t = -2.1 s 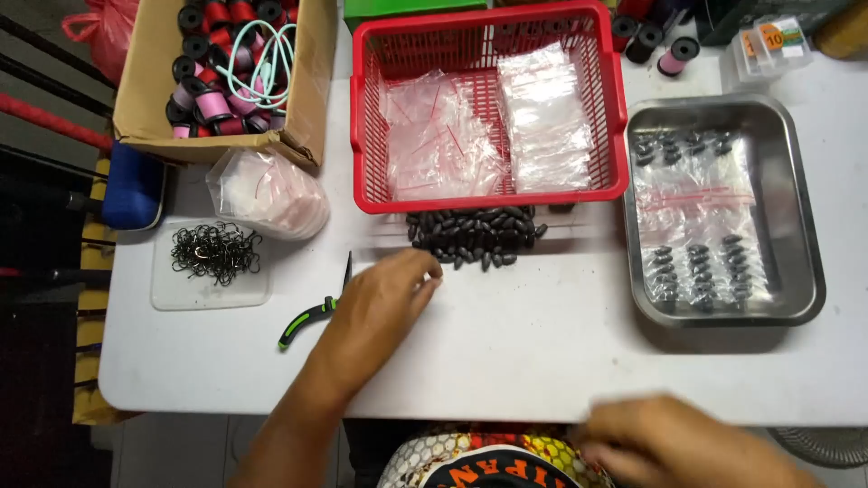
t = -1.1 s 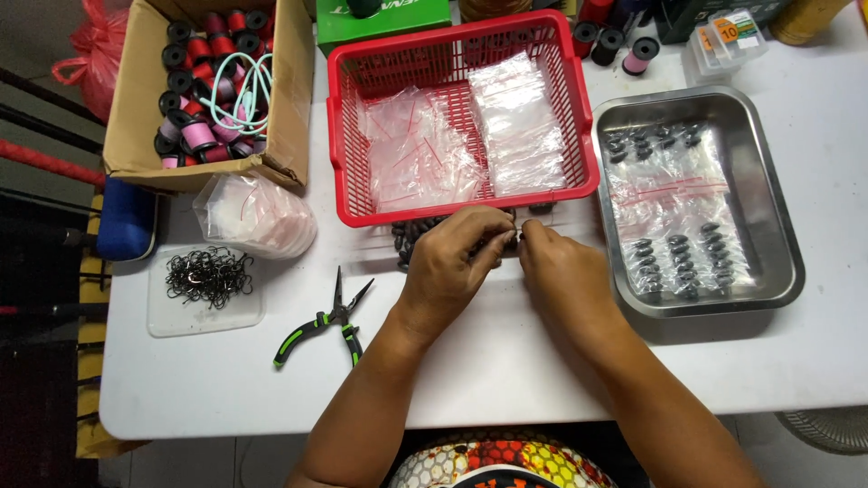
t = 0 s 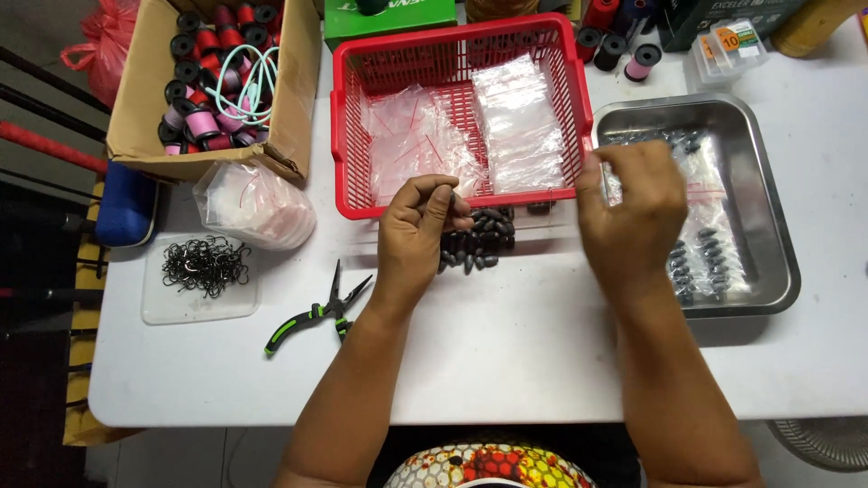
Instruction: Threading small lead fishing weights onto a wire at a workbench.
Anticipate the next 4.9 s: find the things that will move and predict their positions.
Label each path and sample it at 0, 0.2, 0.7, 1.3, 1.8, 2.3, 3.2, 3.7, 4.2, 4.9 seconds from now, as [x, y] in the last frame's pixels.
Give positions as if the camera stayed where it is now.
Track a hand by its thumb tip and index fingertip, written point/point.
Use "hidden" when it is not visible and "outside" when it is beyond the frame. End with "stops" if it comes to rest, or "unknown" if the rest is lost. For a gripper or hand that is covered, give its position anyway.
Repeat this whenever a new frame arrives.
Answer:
small dark lead weight: hidden hidden [455, 190] [493, 222] [483, 227] [481, 226] [492, 228] [500, 231] [508, 229] [510, 233]
thin dark wire: [522, 187] [520, 189] [528, 191] [531, 212] [514, 217] [513, 216] [511, 227] [517, 232] [525, 238] [520, 239]
left hand: [443, 187]/[454, 185] [448, 192]/[461, 189] [451, 194]/[458, 179] [492, 225]/[494, 206] [488, 228]/[476, 217] [492, 226]/[477, 216] [504, 229]/[493, 222] [509, 235]/[505, 221] [519, 242]/[520, 225] [516, 243]/[518, 225]
right hand: [594, 157]/[598, 164] [558, 173]/[578, 177] [627, 155]/[605, 166] [564, 184]/[554, 182] [541, 199]/[534, 193] [537, 196]/[526, 188] [538, 224]/[529, 218] [539, 222]/[536, 216] [547, 207]/[539, 207] [531, 218]/[522, 222]

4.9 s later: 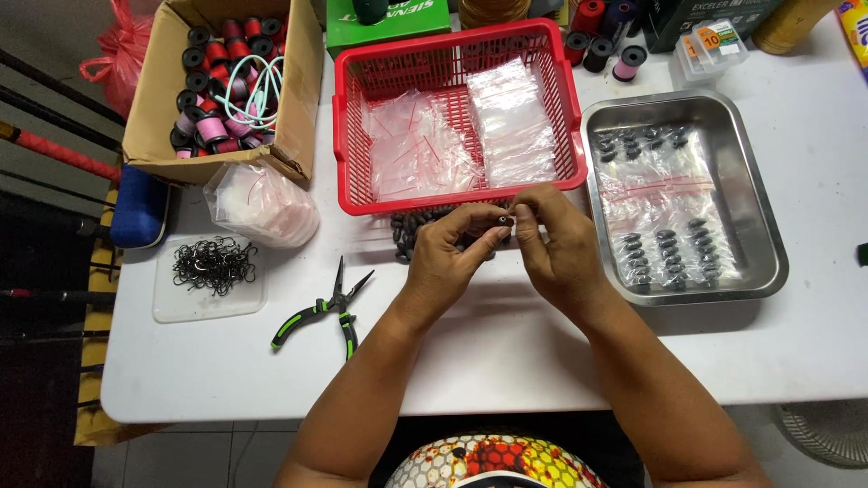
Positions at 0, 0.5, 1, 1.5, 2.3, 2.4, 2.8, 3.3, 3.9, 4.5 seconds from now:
thin dark wire: [513, 226] [515, 227] [515, 228] [516, 231] [516, 240] [519, 247] [521, 243] [521, 246] hidden hidden
left hand: [510, 230]/[511, 213] [510, 231]/[510, 213] [509, 232]/[511, 214] [508, 233]/[511, 214] [508, 231]/[515, 217] [505, 229]/[512, 215] [506, 229]/[516, 217] [504, 227]/[518, 221] [502, 234]/[515, 231] [500, 231]/[503, 221]
right hand: [523, 205]/[515, 211] [538, 194]/[520, 209] [539, 192]/[517, 208] [532, 198]/[512, 214] [539, 193]/[520, 206] [524, 198]/[504, 210] [529, 183]/[505, 198] [528, 182]/[506, 199] [503, 201]/[494, 221] [509, 192]/[488, 203]

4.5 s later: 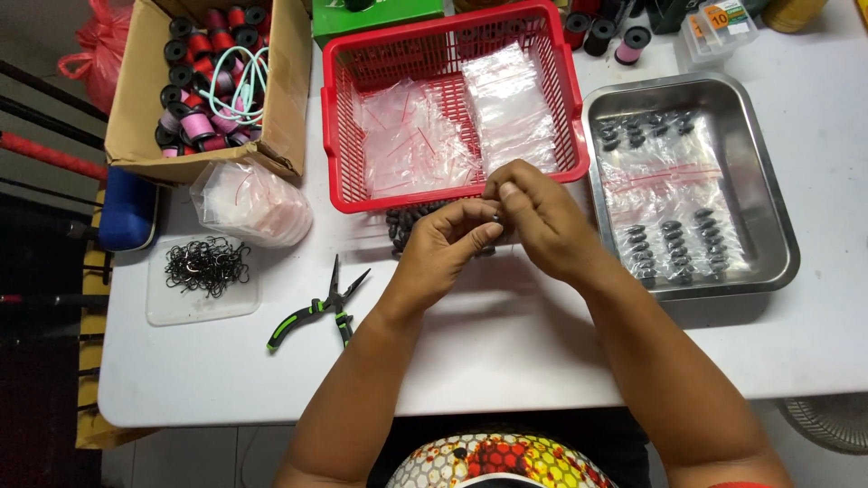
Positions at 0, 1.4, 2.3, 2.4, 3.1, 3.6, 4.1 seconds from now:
right hand: [507, 187]/[485, 198] [502, 191]/[490, 208] [516, 178]/[498, 189] [518, 175]/[500, 189] [496, 200]/[487, 208] [498, 189]/[491, 209] [519, 169]/[504, 200]

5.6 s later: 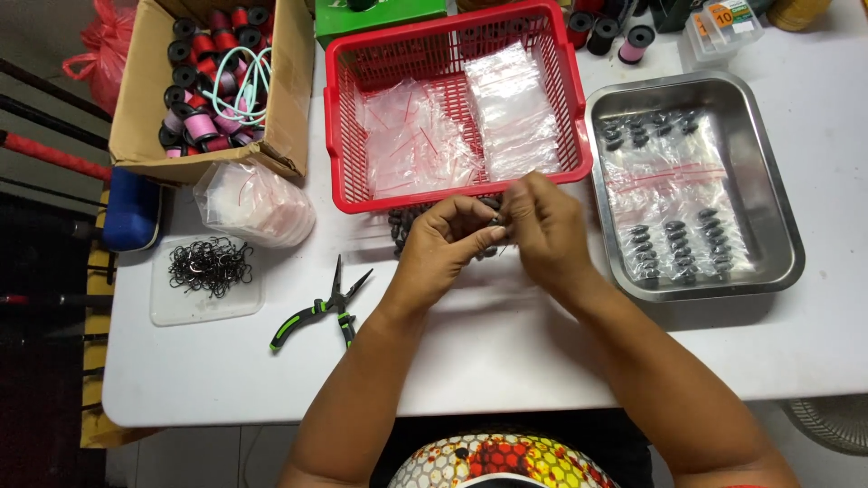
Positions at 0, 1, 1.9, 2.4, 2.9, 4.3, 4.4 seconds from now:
right hand: [514, 184]/[505, 214] [502, 189]/[504, 221] [497, 194]/[499, 223] [517, 179]/[511, 213] [494, 199]/[501, 228] stops

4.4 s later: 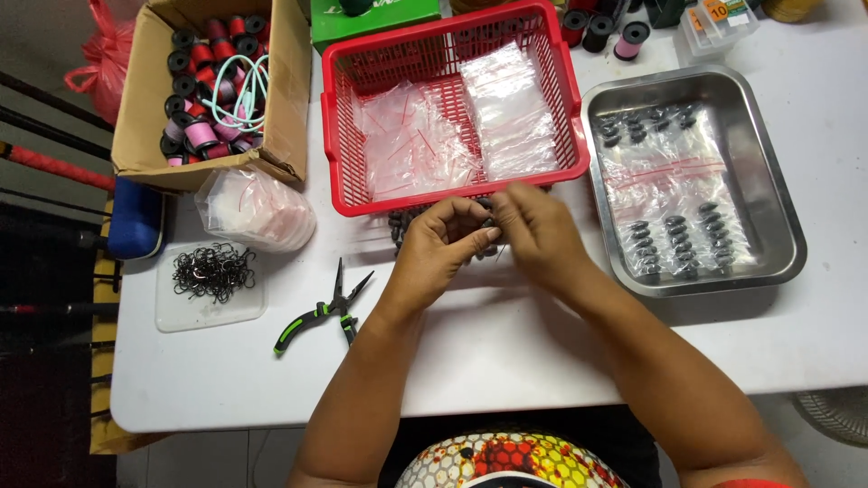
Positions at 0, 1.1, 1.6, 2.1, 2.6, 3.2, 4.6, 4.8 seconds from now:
right hand: [495, 198]/[504, 225] [511, 184]/[515, 214] [505, 186]/[505, 219] [492, 203]/[501, 229] [505, 191]/[510, 222] [493, 197]/[503, 225] [501, 192]/[516, 228] [494, 200]/[504, 232]

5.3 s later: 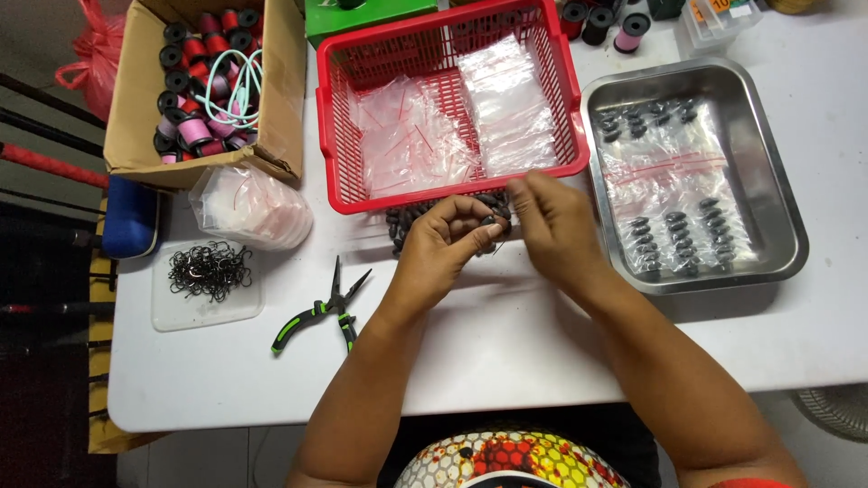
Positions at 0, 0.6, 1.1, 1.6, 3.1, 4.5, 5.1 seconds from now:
thin dark wire: [498, 245] [493, 253] [497, 252] [500, 252] hidden [526, 216] [522, 215]
left hand: [501, 227]/[492, 213] [500, 230]/[492, 214] [497, 232]/[494, 213] [494, 225]/[497, 216] [501, 232]/[497, 218] [483, 213]/[489, 191] [483, 212]/[489, 198]
right hand: [511, 182]/[523, 217] [493, 198]/[503, 230] [492, 195]/[502, 227] [506, 188]/[517, 217] [487, 203]/[502, 234] [572, 161]/[556, 206] [562, 164]/[549, 207]

